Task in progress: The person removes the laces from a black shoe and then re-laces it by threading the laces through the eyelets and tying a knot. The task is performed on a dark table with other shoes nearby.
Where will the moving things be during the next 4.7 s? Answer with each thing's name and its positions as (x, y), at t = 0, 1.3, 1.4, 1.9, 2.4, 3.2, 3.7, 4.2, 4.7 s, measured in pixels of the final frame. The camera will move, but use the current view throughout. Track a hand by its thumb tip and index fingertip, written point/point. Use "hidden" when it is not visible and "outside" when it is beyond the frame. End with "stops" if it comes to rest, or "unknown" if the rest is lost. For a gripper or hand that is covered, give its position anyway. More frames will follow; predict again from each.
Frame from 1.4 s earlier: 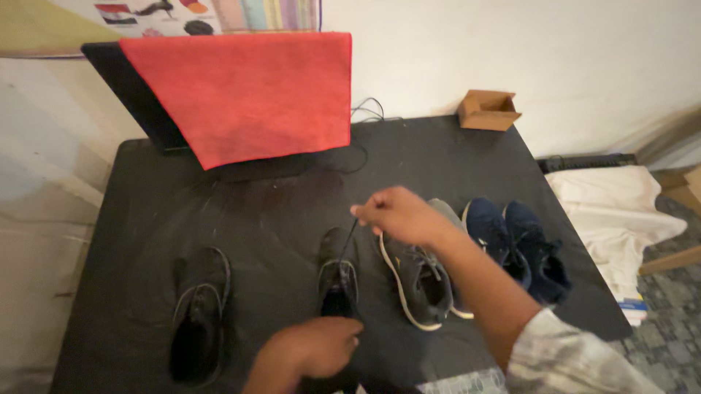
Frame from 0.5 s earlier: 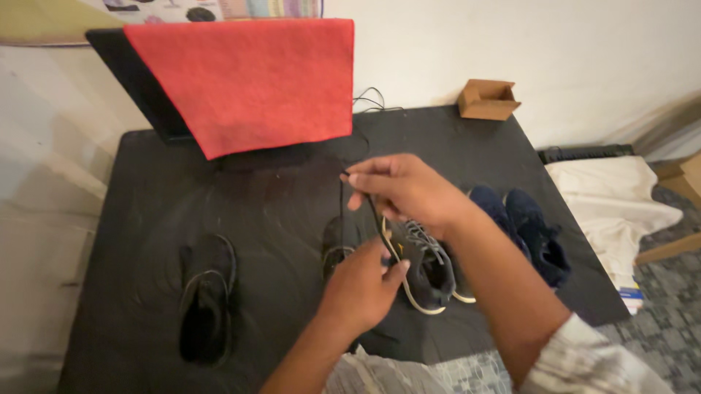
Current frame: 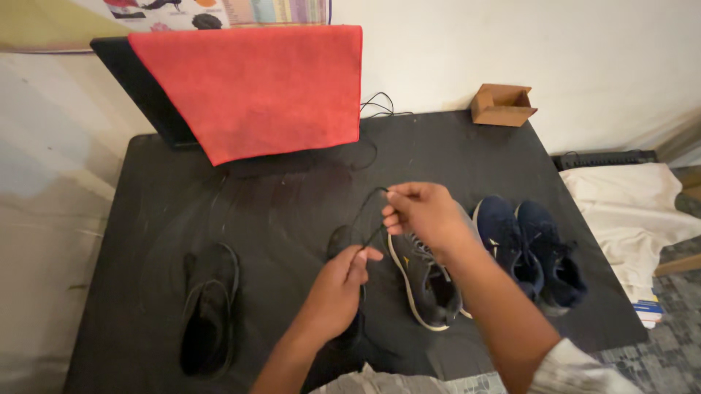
black shoe: (344, 279) (346, 279) (347, 281) (345, 281) (346, 279) (347, 281) (347, 286) (344, 288) (341, 293)
black shoelace: (370, 213) (352, 262) (351, 263) (347, 266) (349, 266) (349, 266) (352, 278) (329, 250) (301, 242)
left hand: (363, 253)/(376, 258) (339, 281)/(342, 270) (339, 283)/(340, 270) (343, 284)/(342, 272) (344, 277)/(342, 270) (345, 277)/(342, 268) (346, 277)/(343, 273) (303, 221)/(306, 224) (270, 200)/(259, 191)
right hand: (392, 195)/(386, 198) (364, 271)/(362, 267) (361, 274)/(362, 269) (357, 269)/(359, 266) (359, 264)/(363, 262) (357, 267)/(359, 266) (348, 296)/(359, 274) (353, 295)/(364, 277) (351, 297)/(362, 285)

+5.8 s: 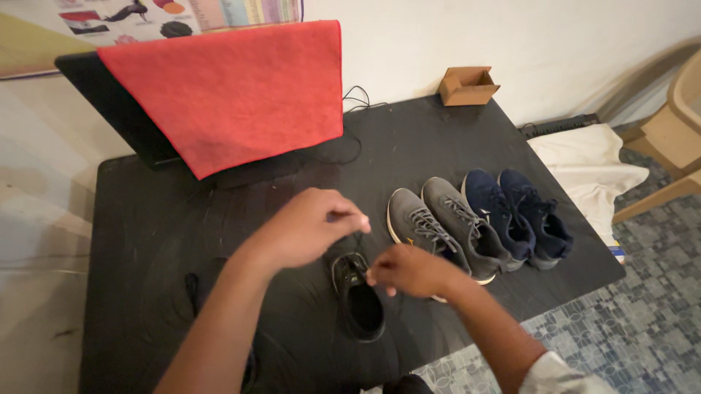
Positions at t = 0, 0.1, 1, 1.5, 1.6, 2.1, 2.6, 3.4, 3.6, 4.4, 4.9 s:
black shoelace: (360, 252) (359, 248) (357, 225) (344, 215) (346, 218) (342, 223) (337, 211) (356, 225) (360, 222) (373, 202) (359, 248)
left hand: (360, 225)/(359, 228) (370, 216)/(369, 220) (343, 195)/(338, 214) (352, 182)/(359, 175) (365, 196)/(368, 186) (363, 164)/(369, 158) (347, 136)/(354, 137) (368, 196)/(369, 193) (364, 194)/(366, 191) (355, 231)/(348, 238) (349, 272)/(345, 261)
right hand: (373, 277)/(371, 283) (368, 271)/(365, 279) (387, 250)/(376, 252) (399, 326)/(392, 327) (392, 289)/(383, 289) (360, 272)/(358, 262) (372, 294)/(376, 283) (377, 203)/(365, 196) (382, 188)/(371, 188) (413, 160)/(403, 174) (370, 248)/(365, 246)

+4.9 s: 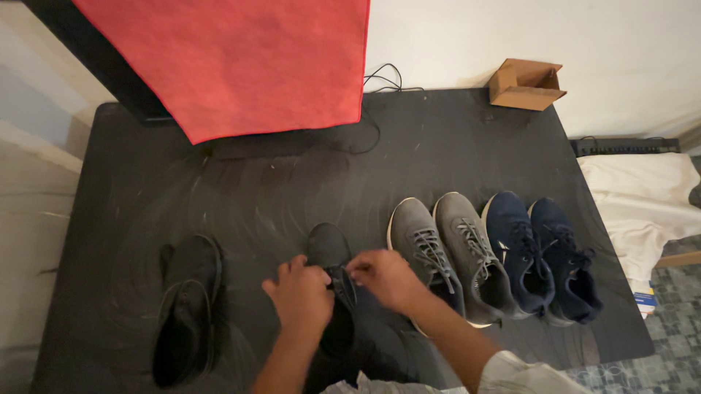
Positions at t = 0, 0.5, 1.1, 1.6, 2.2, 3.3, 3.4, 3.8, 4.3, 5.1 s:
black shoelace: (342, 271) (343, 270) (343, 262) (341, 270) (340, 270) (343, 268) (341, 272) (292, 257) (299, 271) (329, 312)
left hand: (325, 295)/(325, 281) (335, 293)/(330, 281) (336, 285)/(332, 273) (336, 293)/(331, 284) (335, 293)/(332, 286) (331, 278)/(329, 276) (327, 271)/(324, 270) (237, 190)/(246, 196) (275, 215)/(271, 211) (358, 295)/(345, 288)
right hand: (354, 275)/(350, 270) (351, 280)/(352, 276) (354, 274)/(352, 269) (353, 284)/(354, 281) (351, 286)/(353, 282) (346, 304)/(355, 283) (348, 304)/(359, 282) (345, 305)/(358, 286) (339, 304)/(369, 313) (332, 364)/(332, 369)

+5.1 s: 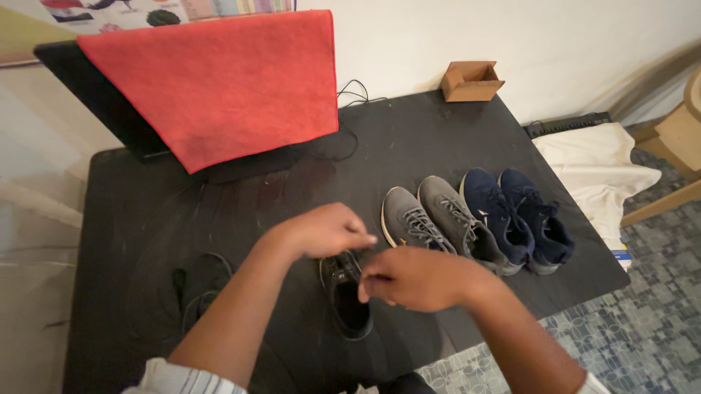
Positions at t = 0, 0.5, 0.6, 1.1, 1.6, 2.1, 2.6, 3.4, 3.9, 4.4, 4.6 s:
black shoe: (345, 282) (345, 282) (345, 282) (345, 282) (345, 282) (345, 282) (346, 267) stops
black shoelace: (356, 260) (355, 187) (355, 188) (340, 175) (313, 214) (340, 254) (335, 259) (339, 259) stops
left hand: (376, 244)/(363, 247) (353, 183)/(366, 202) (352, 191)/(362, 205) (332, 179)/(337, 182) (283, 201)/(281, 204) (337, 243)/(337, 245) (330, 257)/(328, 254) (332, 266)/(330, 262) (332, 264)/(331, 258) (331, 262)/(332, 260) (340, 262)/(334, 259)
right hand: (369, 291)/(368, 303) (387, 157)/(388, 184) (388, 152)/(409, 177) (361, 136)/(348, 128) (346, 214)/(347, 210) (342, 246)/(343, 241) (348, 262)/(350, 252) (352, 270)/(350, 257) (346, 269)/(348, 264) stops

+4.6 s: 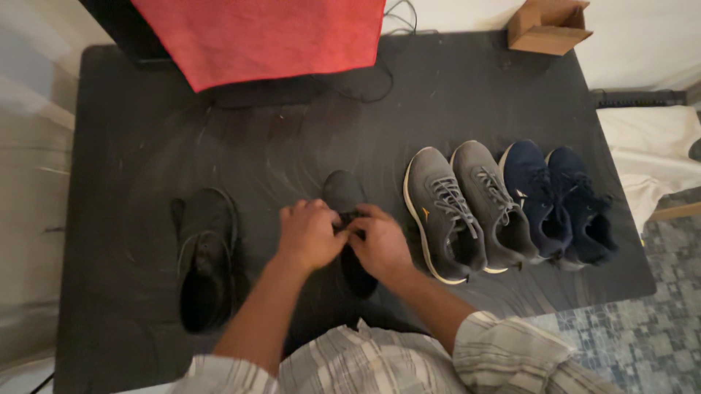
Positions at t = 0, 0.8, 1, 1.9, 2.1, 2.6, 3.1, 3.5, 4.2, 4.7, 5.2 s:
black shoe: (350, 233) (355, 240) (354, 237) (369, 241) (367, 241) (357, 241) (359, 240) (349, 244) (346, 238) (343, 231) (346, 231)
black shoelace: (346, 222) (399, 219) (442, 194) (371, 248) (361, 234) (377, 245) (394, 259) (357, 248) (347, 234) (334, 231) (333, 232)
left hand: (344, 228)/(338, 223) (347, 237)/(333, 204) (348, 236)/(338, 212) (371, 272)/(377, 279) (347, 259)/(339, 254) (350, 253)/(336, 239) (341, 238)/(336, 230) (332, 243)/(330, 236) stops
right hand: (352, 237)/(352, 229) (440, 139)/(439, 147) (526, 64)/(528, 69) (389, 263)/(382, 269) (379, 244)/(382, 229) (398, 255)/(405, 251) (418, 280)/(429, 288) (375, 236)/(363, 249) (367, 236)/(362, 230) (343, 241)/(346, 236) (342, 232)/(346, 232)

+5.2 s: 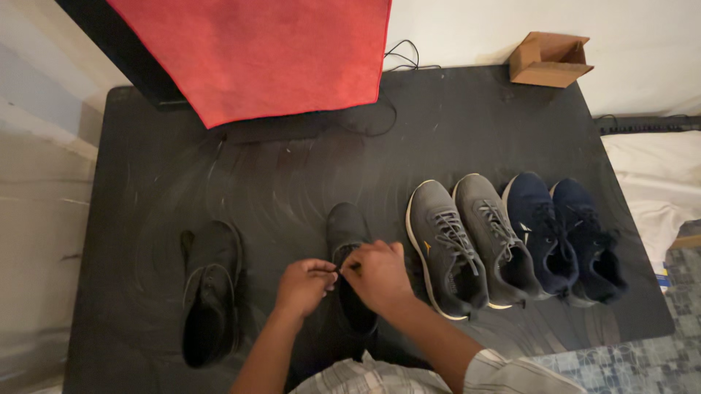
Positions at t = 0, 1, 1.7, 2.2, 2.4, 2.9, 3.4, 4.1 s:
black shoe: (349, 268) (353, 273) (352, 277) (345, 291) stops
black shoelace: (337, 269) (339, 273) (302, 259) (322, 260) (342, 280) (364, 285) (348, 288) (346, 229)
left hand: (334, 275)/(335, 271) (333, 273)/(335, 274) (232, 214)/(245, 220) (272, 206)/(274, 209) (280, 205)/(283, 210) (276, 269)/(267, 264) (352, 293)/(368, 251) (317, 231)/(313, 223)
right hand: (346, 271)/(349, 271) (347, 280)/(350, 276) (366, 301)/(379, 262) (367, 305)/(376, 299) (387, 290)/(390, 296) (414, 287)/(425, 277) (349, 288)/(365, 276) (398, 239)/(403, 231)

